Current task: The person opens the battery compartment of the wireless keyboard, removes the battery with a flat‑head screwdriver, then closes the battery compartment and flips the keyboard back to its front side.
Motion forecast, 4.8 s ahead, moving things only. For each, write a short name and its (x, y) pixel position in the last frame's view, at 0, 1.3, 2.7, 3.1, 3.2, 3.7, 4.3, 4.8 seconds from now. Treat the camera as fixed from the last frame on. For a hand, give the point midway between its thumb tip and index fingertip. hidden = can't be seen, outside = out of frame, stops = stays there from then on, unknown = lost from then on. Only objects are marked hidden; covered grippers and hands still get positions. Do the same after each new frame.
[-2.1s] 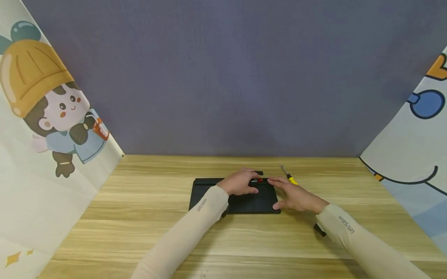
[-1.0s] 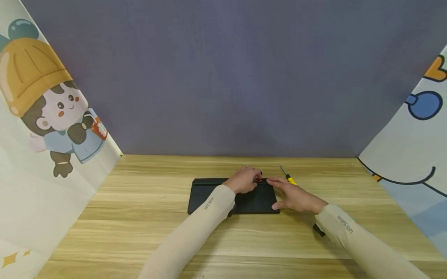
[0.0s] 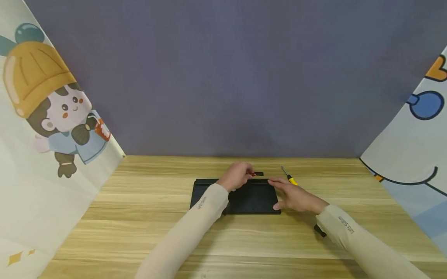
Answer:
small red and black battery: (252, 174) (204, 170) hidden hidden hidden hidden (199, 171) (199, 171)
left hand: (256, 178) (207, 173) (202, 170) (203, 170) (203, 169) (203, 166) (204, 181) (201, 194)

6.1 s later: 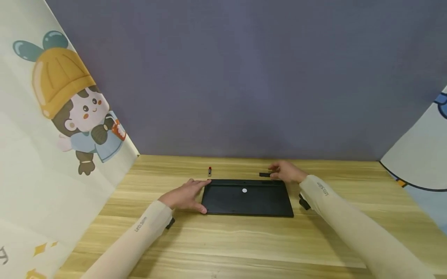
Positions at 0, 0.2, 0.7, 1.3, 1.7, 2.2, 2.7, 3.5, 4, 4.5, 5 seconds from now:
black battery compartment cover: (266, 174) (266, 175) (268, 172) (270, 182) (269, 182) (269, 182) (269, 182) (267, 184) (267, 184) hidden hidden
right hand: (272, 173) (271, 173) (273, 173) (275, 182) (274, 182) (274, 182) (274, 182) (271, 193) (270, 192) (267, 197) (253, 200)

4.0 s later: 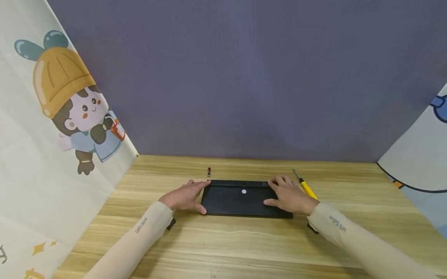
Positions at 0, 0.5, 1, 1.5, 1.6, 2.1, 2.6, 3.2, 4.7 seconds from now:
black wireless keyboard: (246, 198) (246, 198) (246, 198) (246, 198) (246, 198) (248, 193) (245, 186) (236, 177) (237, 179)
left hand: (211, 198) (211, 197) (211, 198) (211, 197) (211, 197) (208, 188) (209, 171) (212, 149) (229, 147)
right hand: (268, 192) (266, 197) (252, 200) (250, 200) (250, 200) (254, 197) (255, 192) (246, 187) (245, 171)

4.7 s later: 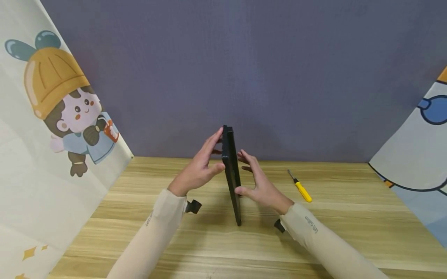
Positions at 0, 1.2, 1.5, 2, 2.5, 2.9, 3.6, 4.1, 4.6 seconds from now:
black wireless keyboard: (233, 177) (239, 177) (241, 178) (244, 173) (249, 173) (256, 172) (272, 175) (271, 179) (258, 183)
left hand: (224, 145) (233, 149) (236, 151) (243, 151) (250, 158) (256, 169) (258, 192) (247, 196) (231, 196)
right hand: (240, 169) (246, 149) (249, 144) (253, 135) (257, 135) (268, 138) (299, 147) (307, 161) (296, 172)

